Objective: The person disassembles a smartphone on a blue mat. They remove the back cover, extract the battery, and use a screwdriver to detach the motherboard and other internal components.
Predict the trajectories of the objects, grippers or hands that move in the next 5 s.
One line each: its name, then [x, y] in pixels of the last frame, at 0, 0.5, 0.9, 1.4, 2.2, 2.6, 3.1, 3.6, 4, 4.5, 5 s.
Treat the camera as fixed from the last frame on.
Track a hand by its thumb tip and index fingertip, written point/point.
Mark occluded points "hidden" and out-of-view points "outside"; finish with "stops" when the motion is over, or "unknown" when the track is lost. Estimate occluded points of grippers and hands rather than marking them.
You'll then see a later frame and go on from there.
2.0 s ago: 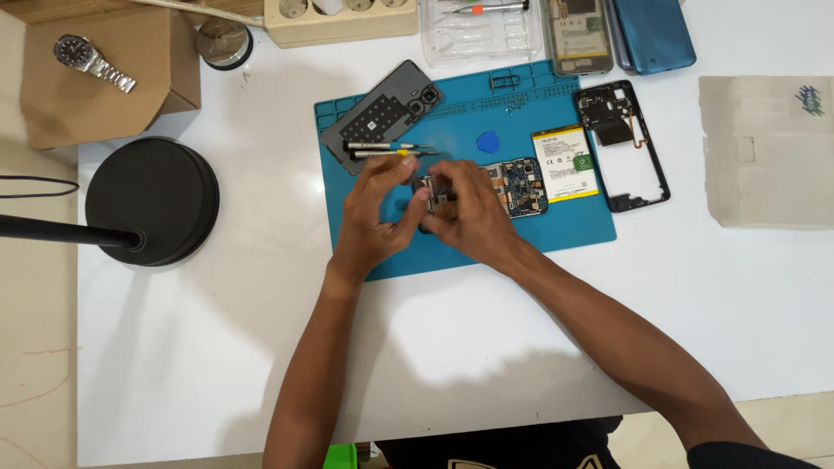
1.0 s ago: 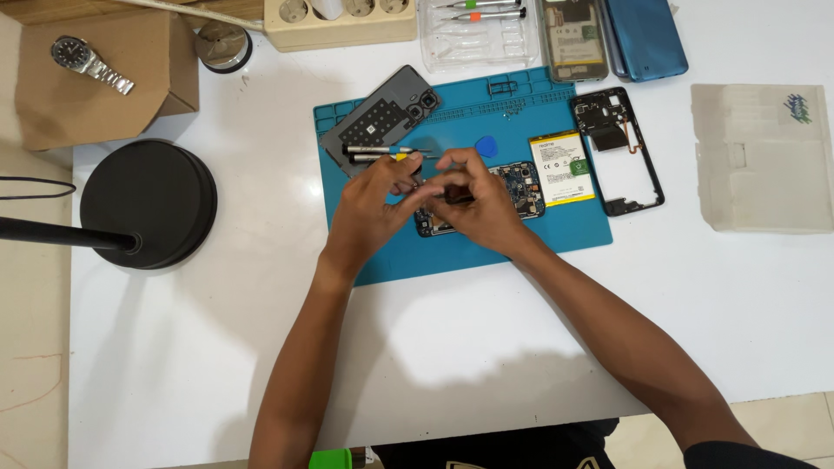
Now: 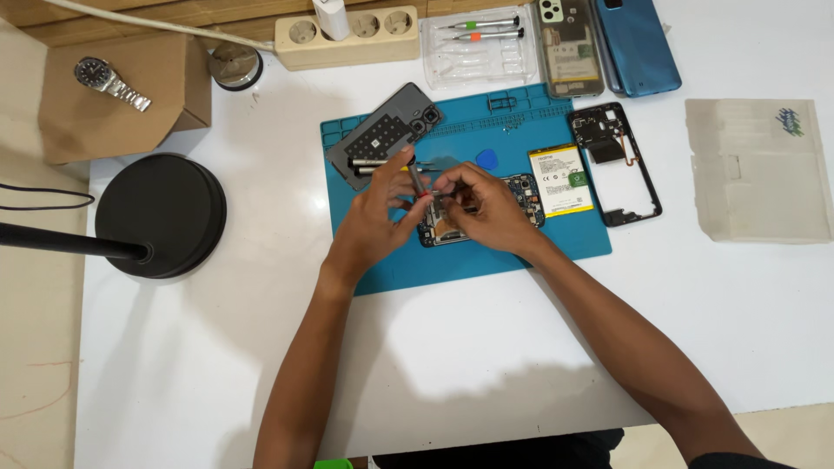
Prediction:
silver screwdriver with red band: [417, 181] [388, 170] [389, 176] [387, 187] [379, 196] [382, 198] [376, 208] stops
left hand: [431, 203]/[405, 149] [410, 183]/[363, 135] [410, 189]/[364, 141] [406, 197]/[360, 155] [402, 200]/[354, 165] [403, 203]/[355, 171] [400, 206]/[348, 184] [397, 205]/[346, 187] [401, 205]/[351, 190] [396, 198]/[347, 184] [399, 199]/[349, 181]
right hand: [446, 204]/[438, 186] [442, 217]/[430, 196] [443, 215]/[431, 195] [439, 220]/[431, 199] [430, 244]/[427, 203] [432, 240]/[428, 202] [431, 239]/[428, 203] [430, 237]/[427, 202] [429, 239]/[427, 204] [423, 237]/[423, 200] [429, 234]/[422, 196]

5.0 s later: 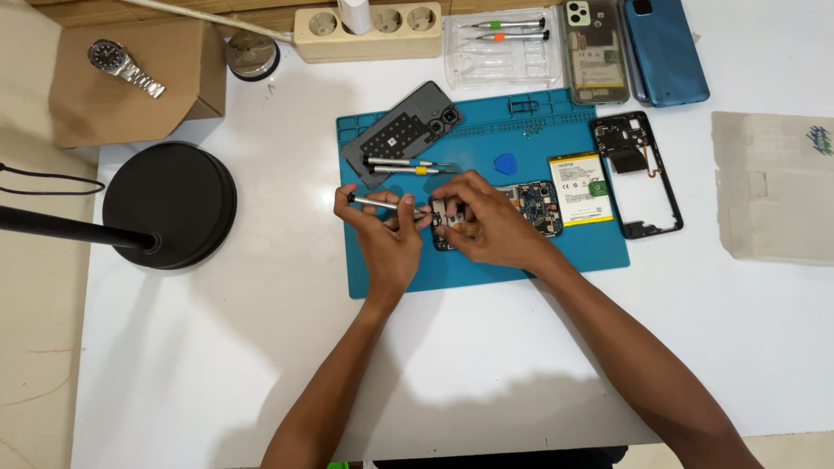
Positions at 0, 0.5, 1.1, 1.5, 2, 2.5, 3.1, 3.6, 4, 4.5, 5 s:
silver screwdriver with red band: [387, 206] [385, 205] [396, 208] [394, 208] [398, 209] [396, 210] [394, 219] [413, 236] [412, 237] [411, 238] [391, 210]
small silver and black speaker module: [439, 212] [439, 210] [439, 211] [439, 210] [439, 211] [439, 211] [438, 211] [438, 211] [440, 211] [406, 202] [406, 202]
left hand: [410, 199]/[361, 179] [405, 197]/[358, 179] [418, 204]/[375, 178] [418, 204]/[370, 178] [422, 206]/[378, 185] [420, 206]/[378, 188] [422, 224]/[400, 216] [424, 234]/[408, 247] [427, 245]/[419, 248] [426, 238]/[408, 233] [409, 209]/[390, 196]
right hand: [439, 236]/[434, 197] [438, 260]/[438, 193] [437, 260]/[437, 195] [437, 258]/[437, 194] [437, 260]/[437, 196] [436, 259]/[438, 197] [437, 256]/[437, 197] [436, 257]/[435, 197] [437, 255]/[433, 198] [438, 238]/[432, 198] [435, 230]/[433, 203]

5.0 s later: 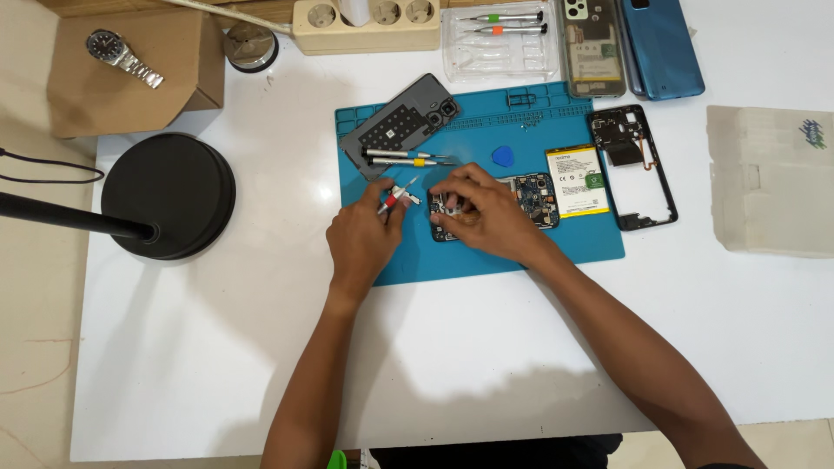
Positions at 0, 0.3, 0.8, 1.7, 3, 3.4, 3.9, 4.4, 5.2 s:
silver screwdriver with red band: [390, 203] [362, 196] [350, 190] [351, 190] [386, 209] [387, 211] [405, 220] stops
small silver and black speaker module: [404, 195] [396, 189] [388, 174] [391, 175] [432, 184] [437, 187] [445, 194] stops
left hand: [407, 202]/[388, 189] [386, 191]/[385, 199] [374, 179]/[381, 188] [376, 181]/[382, 189] [418, 197]/[414, 179] [422, 203]/[420, 190] [443, 215]/[440, 209] [449, 218]/[443, 216] [439, 213]/[443, 208]
right hand: [433, 223]/[431, 196] [421, 215]/[424, 201] [417, 207]/[425, 204] [444, 182]/[452, 181] [459, 192]/[454, 182] [463, 185]/[454, 172] [454, 183]/[444, 168] [450, 192]/[442, 173] [455, 191]/[447, 170]

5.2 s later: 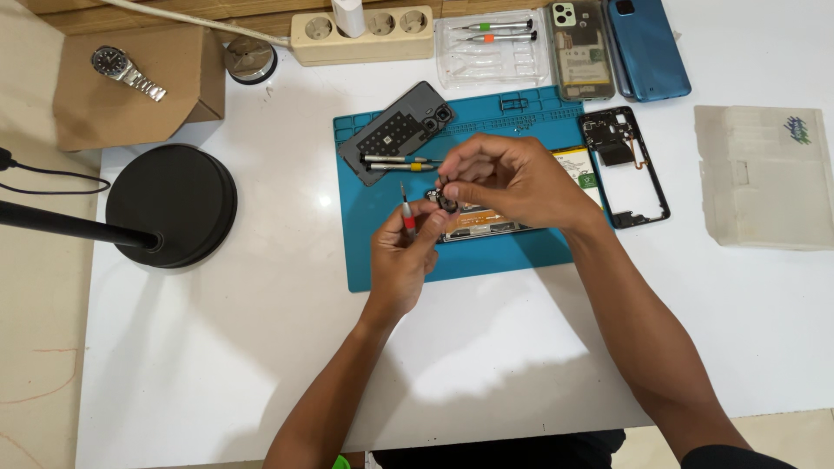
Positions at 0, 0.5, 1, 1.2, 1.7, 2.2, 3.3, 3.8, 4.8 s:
silver screwdriver with red band: [409, 221] [383, 206] [390, 210] [389, 212] [395, 214] [380, 210] [395, 201] [378, 192] [383, 185]
small silver and black speaker module: [444, 199] [431, 192] [431, 191] [431, 190] [423, 196] hidden [489, 127] stops
left hand: [436, 216]/[441, 211] [417, 205]/[415, 192] [418, 207]/[422, 185] [418, 208]/[419, 189] [421, 205]/[419, 195] [408, 197]/[400, 179] [407, 203]/[409, 175] [388, 190]/[359, 166] [407, 192]/[349, 152]
right hand: [452, 194]/[444, 174] [451, 199]/[455, 190] [454, 192]/[447, 185] [450, 199]/[437, 182] [434, 203]/[435, 189] [441, 176]/[435, 162] [450, 162]/[448, 143] [420, 198]/[420, 189] [440, 247]/[456, 185]

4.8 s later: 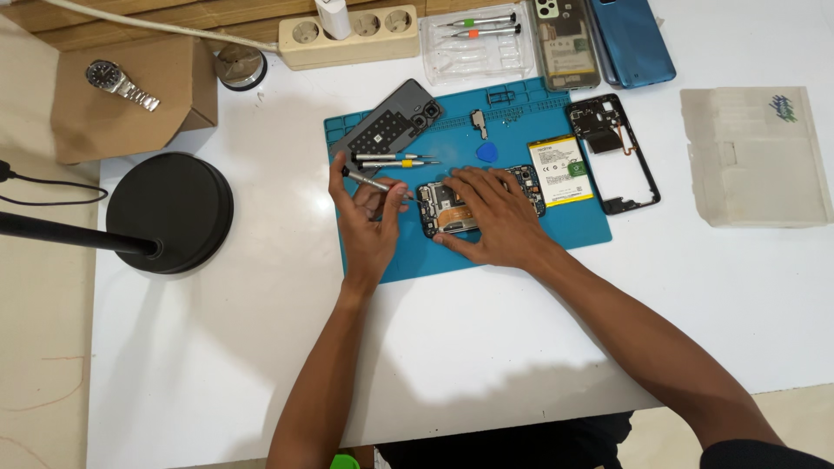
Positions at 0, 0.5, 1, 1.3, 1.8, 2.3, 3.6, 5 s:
silver screwdriver with red band: [377, 184] [384, 185] [380, 181] [391, 187] [384, 188] [394, 195] [364, 191] [368, 195]
left hand: [401, 190]/[342, 153] [404, 192]/[351, 151] [398, 186]/[348, 153] [411, 195]/[364, 152] [407, 193]/[357, 153] [419, 201]/[373, 162] [387, 191]/[332, 160] [422, 227]/[420, 223]
right hand: [437, 242]/[449, 181] [435, 243]/[446, 184] [435, 243]/[445, 181] [436, 243]/[445, 183] [433, 248]/[434, 189] [432, 245]/[436, 188] [432, 249]/[442, 225] [432, 249]/[441, 223]

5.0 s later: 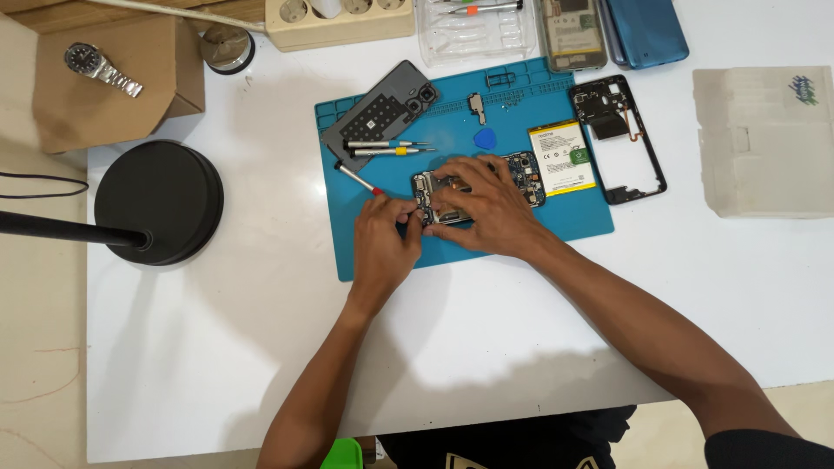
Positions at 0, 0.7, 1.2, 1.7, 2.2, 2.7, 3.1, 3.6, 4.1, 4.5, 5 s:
silver screwdriver with red band: [364, 182] [364, 182] [374, 194] [394, 203] [396, 205] [396, 205] [396, 205] [398, 212] [400, 219] [397, 218] [393, 219]
left hand: [420, 215]/[418, 211] [404, 216]/[407, 205] [384, 207]/[392, 195] [388, 216]/[395, 206] [390, 216]/[398, 207] [391, 216]/[399, 207] [394, 215]/[400, 207] [415, 206]/[413, 203] [424, 207]/[413, 206] [423, 206]/[417, 207] [417, 210]/[414, 215]

